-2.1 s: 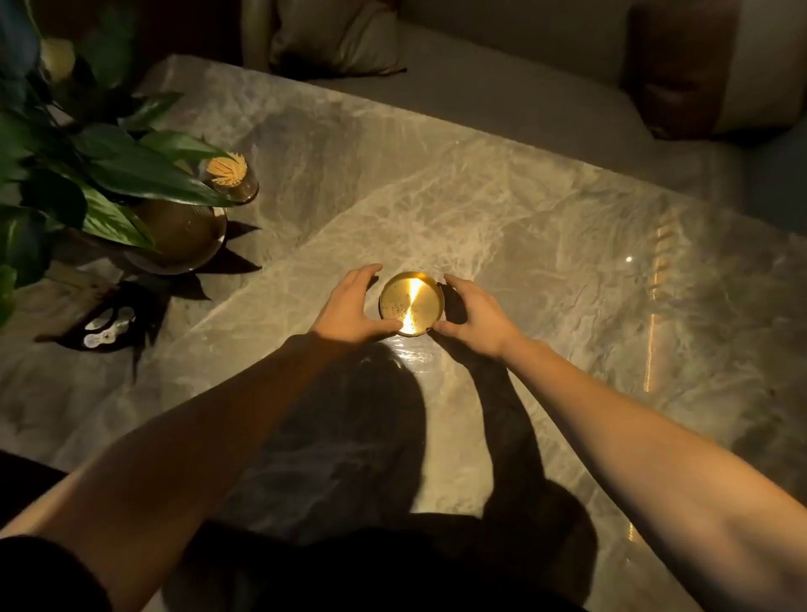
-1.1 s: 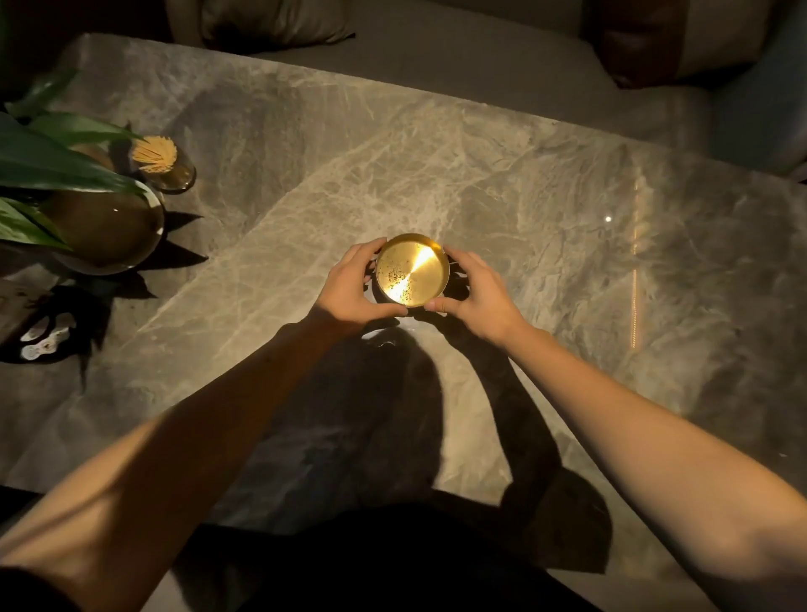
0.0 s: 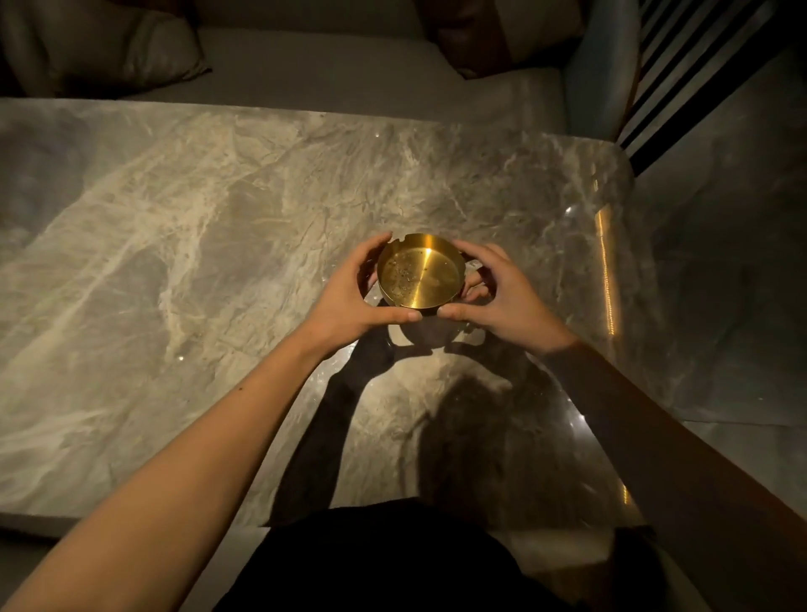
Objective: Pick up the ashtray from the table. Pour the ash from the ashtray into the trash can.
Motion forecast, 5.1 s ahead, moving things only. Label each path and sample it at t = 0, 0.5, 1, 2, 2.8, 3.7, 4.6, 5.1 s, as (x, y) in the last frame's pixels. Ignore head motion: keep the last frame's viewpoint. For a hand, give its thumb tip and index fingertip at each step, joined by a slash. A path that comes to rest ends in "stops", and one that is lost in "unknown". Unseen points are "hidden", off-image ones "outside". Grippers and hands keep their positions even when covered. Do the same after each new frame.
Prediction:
round gold metal ashtray: (420, 271) (421, 265) (547, 279) (734, 339) (709, 356) (611, 363) (589, 355) (586, 358)
left hand: (414, 321)/(391, 242) (415, 312)/(401, 236) (540, 328)/(514, 261) (726, 367)/(700, 314) (714, 368)/(701, 351) (612, 360)/(603, 359) (582, 352)/(583, 359) (574, 354)/(567, 352)
right hand: (440, 314)/(451, 243) (434, 311)/(456, 250) (570, 327)/(568, 258) (750, 373)/(754, 335) (721, 373)/(708, 357) (621, 364)/(615, 364) (596, 355)/(593, 355) (598, 362)/(595, 352)

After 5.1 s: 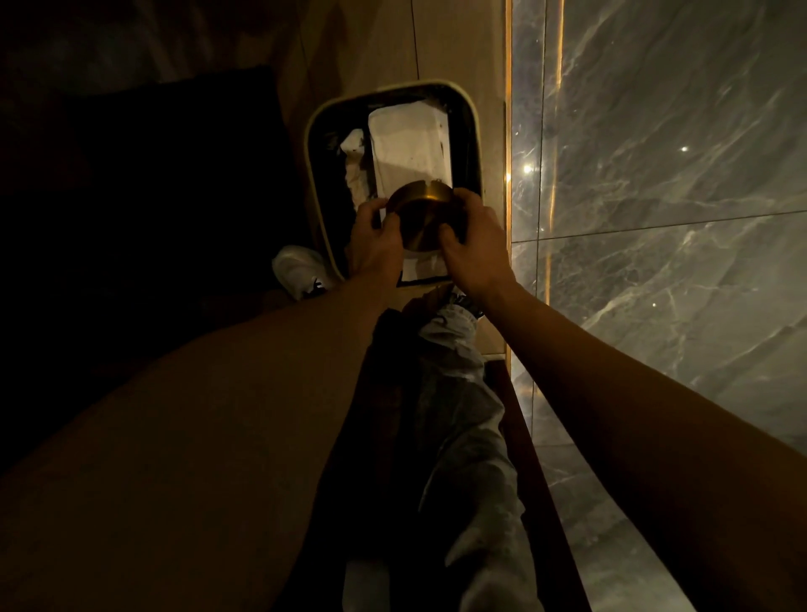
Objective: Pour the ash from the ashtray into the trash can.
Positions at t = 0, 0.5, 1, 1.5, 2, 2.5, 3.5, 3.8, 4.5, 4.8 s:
left hand: (392, 212)/(389, 201) (432, 246)/(385, 183) (438, 254)/(390, 178) (450, 258)/(408, 171) (451, 258)/(415, 185) (448, 274)/(413, 199) (445, 256)/(412, 182) (446, 253)/(413, 180) (447, 261)/(413, 182) (445, 255)/(405, 166)
right hand: (445, 227)/(453, 192) (450, 219)/(454, 175) (443, 212)/(459, 170) (453, 215)/(464, 168) (444, 233)/(427, 179) (437, 251)/(417, 200) (443, 237)/(420, 183) (438, 218)/(424, 163) (435, 235)/(422, 176) (464, 199)/(452, 164)

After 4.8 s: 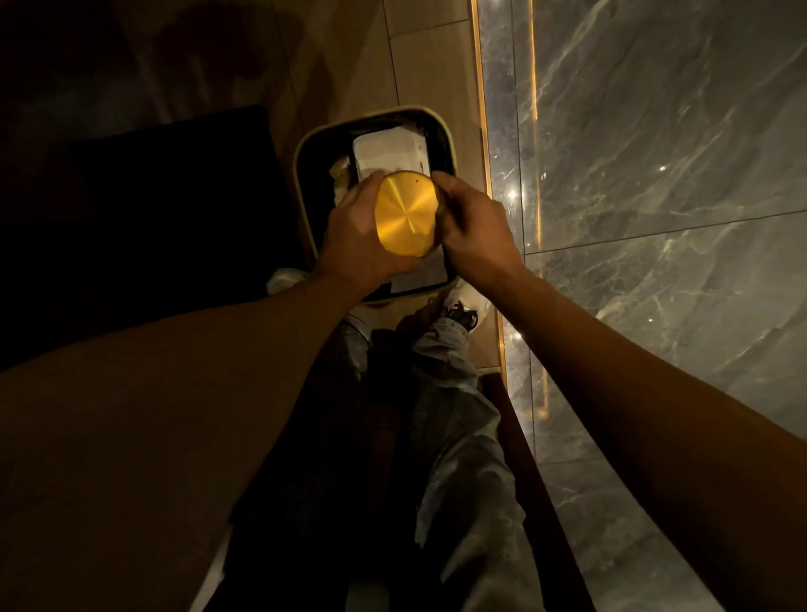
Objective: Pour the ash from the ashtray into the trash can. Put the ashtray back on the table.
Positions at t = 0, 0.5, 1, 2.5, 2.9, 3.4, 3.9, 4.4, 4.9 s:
round gold metal ashtray: (409, 215) (426, 211) (472, 184) hidden hidden hidden hidden hidden hidden
left hand: (427, 260)/(386, 182) (436, 207)/(411, 198) (417, 126)/(431, 133) unknown
right hand: (441, 208)/(429, 177) (466, 182)/(446, 194) (539, 132)/(524, 142) unknown

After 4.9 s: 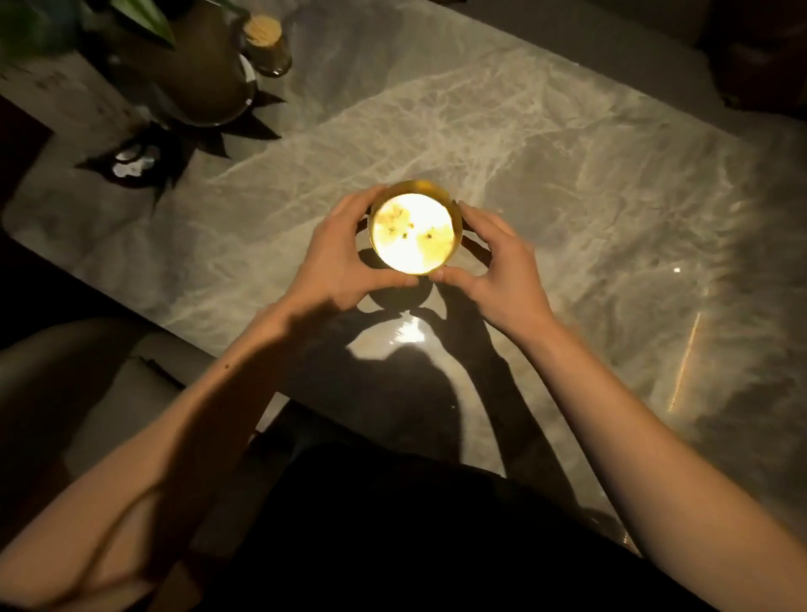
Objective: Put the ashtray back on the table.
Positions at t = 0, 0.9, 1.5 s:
round gold metal ashtray: (415, 227) (162, 223) (93, 213)
left hand: (409, 277)/(385, 190) (189, 263)/(128, 210) (120, 241)/(66, 217)
right hand: (419, 272)/(443, 206) (199, 256)/(194, 190) (125, 234)/(116, 184)

